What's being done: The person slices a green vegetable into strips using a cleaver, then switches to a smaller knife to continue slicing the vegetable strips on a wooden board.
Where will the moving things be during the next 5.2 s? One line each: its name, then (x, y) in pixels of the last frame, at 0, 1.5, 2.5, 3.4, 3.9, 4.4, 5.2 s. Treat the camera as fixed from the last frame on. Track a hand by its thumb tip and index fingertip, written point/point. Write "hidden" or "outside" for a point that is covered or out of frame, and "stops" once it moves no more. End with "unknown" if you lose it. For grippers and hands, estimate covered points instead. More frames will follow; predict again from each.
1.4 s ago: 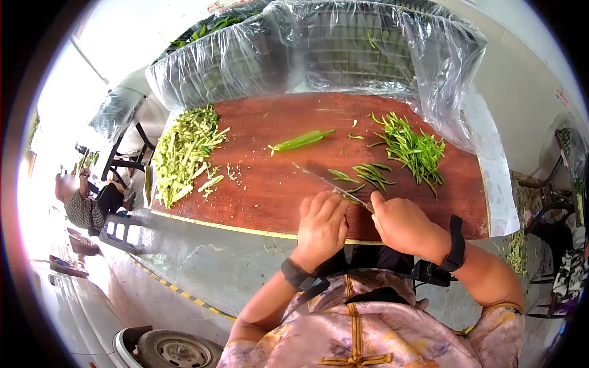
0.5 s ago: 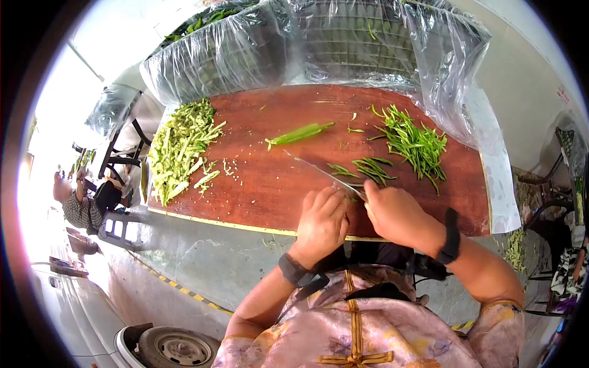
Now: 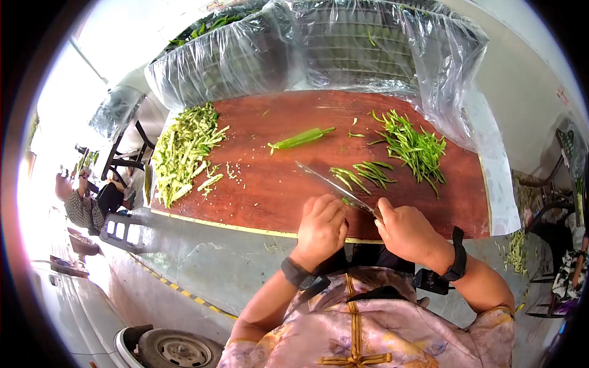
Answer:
steel cleaver: (346, 192) (323, 181) (383, 167) (396, 175) (405, 169) (399, 167) (399, 169)
long green pepper piece: hidden hidden hidden hidden (334, 177) (335, 169) (300, 156)
bunch of thin green pepper slivers: (365, 175) (365, 175) (384, 148) hidden hidden hidden hidden
left hand: (342, 218)/(348, 205) (341, 218)/(347, 204) (289, 156)/(292, 141) (290, 136)/(290, 131) (319, 184)/(323, 173) (321, 188)/(325, 172) (316, 177)/(314, 170)
right hand: (376, 221)/(384, 211) (350, 203)/(356, 192) (413, 187)/(412, 185) (418, 206)/(424, 199) (421, 198)/(429, 194) stops

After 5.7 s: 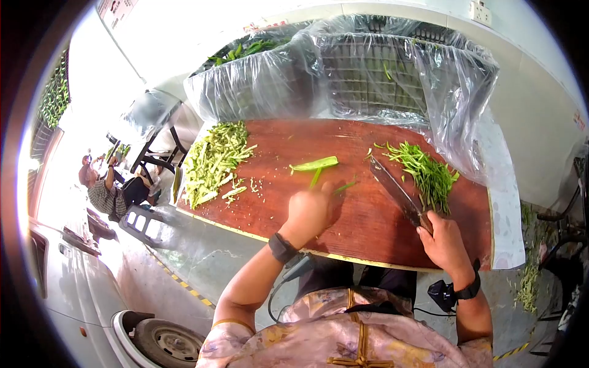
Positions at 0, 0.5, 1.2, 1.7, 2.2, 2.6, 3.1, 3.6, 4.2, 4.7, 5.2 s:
steel cleaver: (402, 196) (403, 197) (402, 198) (391, 204) (370, 217) (370, 226) (350, 213) (366, 223) (350, 208) (365, 223) (352, 202)
long green pepper piece: (338, 190) (341, 219) (351, 215) (350, 216) (353, 220) hidden hidden hidden hidden hidden (352, 218)
left hand: (334, 198)/(333, 184) (334, 211)/(344, 204) (347, 211)/(353, 202) (358, 235)/(362, 214) (362, 241)/(367, 221) (359, 238)/(362, 230) (357, 238)/(362, 224) stops
right hand: (420, 227)/(429, 224) (420, 227)/(429, 222) (420, 226)/(428, 222) (413, 230)/(422, 225) (397, 241)/(406, 235) (393, 247)/(401, 242) (374, 236)/(383, 229) (391, 248)/(400, 242) (375, 230)/(383, 225) (389, 249)/(399, 244) (373, 225)/(382, 219)

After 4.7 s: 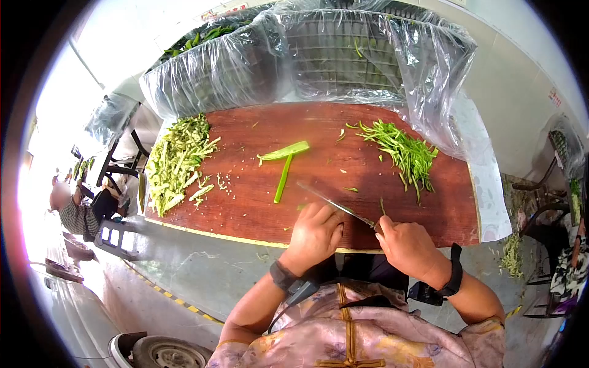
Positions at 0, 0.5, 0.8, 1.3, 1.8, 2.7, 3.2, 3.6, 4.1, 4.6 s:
steel cleaver: (347, 211) (330, 189) (342, 203) (331, 204) (341, 204) (353, 186) (341, 210) (320, 197) (339, 208) (328, 205)
left hand: (339, 224)/(343, 213) (339, 224)/(342, 209) (337, 224)/(340, 210) (335, 224)/(338, 213) (337, 223)/(341, 211) (328, 221)/(331, 209) stops
right hand: (377, 235)/(386, 229) (356, 211)/(364, 204) (372, 228)/(382, 222) (363, 223)/(371, 215) (374, 230)/(383, 222) (381, 214)/(390, 209) (375, 232)/(382, 227) (351, 217)/(358, 209) (371, 233)/(378, 227) (357, 226)/(366, 218)

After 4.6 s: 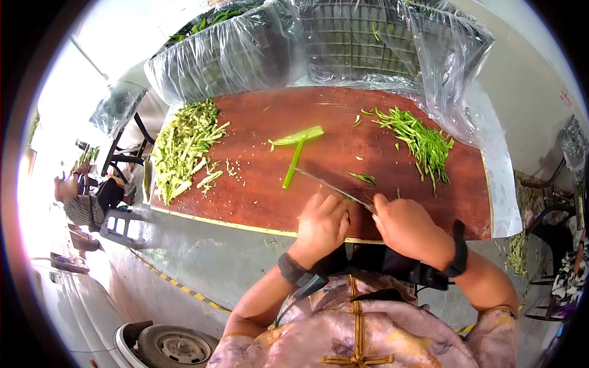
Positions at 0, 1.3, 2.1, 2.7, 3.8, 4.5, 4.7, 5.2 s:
steel cleaver: (344, 193) (352, 170) (338, 197) (349, 199) (347, 199) (345, 194) (346, 200) (333, 187)
right hand: (374, 216)/(383, 208) (377, 197)/(385, 189) (366, 217)/(374, 210) (384, 223)/(393, 218) (379, 226)/(389, 219) (378, 222)/(388, 215) (379, 226)/(389, 220) (366, 210)/(375, 204)

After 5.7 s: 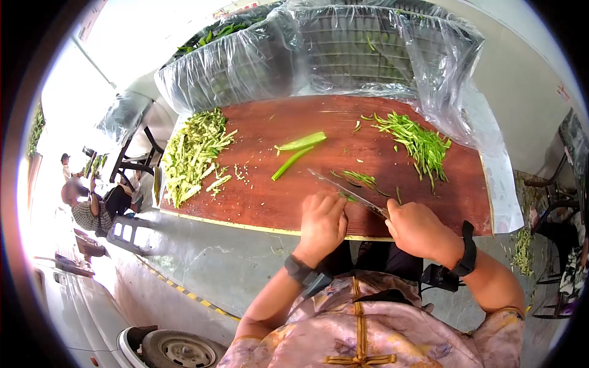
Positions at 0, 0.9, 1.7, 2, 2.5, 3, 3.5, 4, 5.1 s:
steel cleaver: (355, 196) (355, 198) (352, 194) (358, 162) (368, 205) (393, 191) (396, 184) stops
long green pepper piece: (291, 161) (291, 161) (291, 161) (291, 161) (291, 161) (294, 160) (338, 196) (342, 199) (333, 212)
left hand: (341, 209)/(345, 196) (342, 210)/(346, 200) (342, 209)/(346, 197) (341, 210)/(346, 198) (283, 188)/(279, 184) (284, 175)/(282, 161) (317, 204)/(322, 196) (327, 203)/(337, 190) (333, 220)/(334, 211)
right hand: (386, 222)/(393, 213) (382, 225)/(392, 220) (381, 220)/(389, 212) (378, 186)/(387, 181) (401, 221)/(408, 216) (418, 217)/(427, 213) (418, 212)/(428, 207) stops

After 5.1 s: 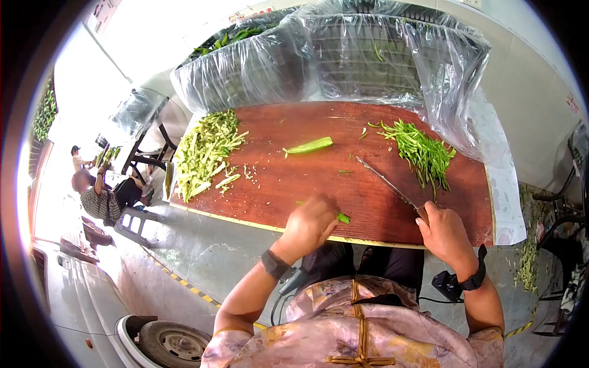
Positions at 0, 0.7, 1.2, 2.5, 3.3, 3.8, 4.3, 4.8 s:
steel cleaver: (398, 190) (394, 190) (366, 208) (343, 195) (366, 212) (359, 206) (366, 198) (358, 207)
long green pepper piece: (331, 213) (342, 203) (336, 201) stops
left hand: (334, 222)/(335, 214) (360, 226)/(363, 205) (362, 229)/(364, 212) (357, 224)/(360, 212) (357, 224)/(360, 213) (355, 222)/(357, 209) (352, 220)/(356, 208) (352, 218)/(356, 210)
right hand: (419, 219)/(428, 215) (416, 217)/(425, 212) (395, 231)/(404, 226) (373, 216)/(382, 211) (394, 235)/(402, 232) (388, 227)/(397, 221) (392, 227)/(401, 222) (386, 229)/(395, 225)

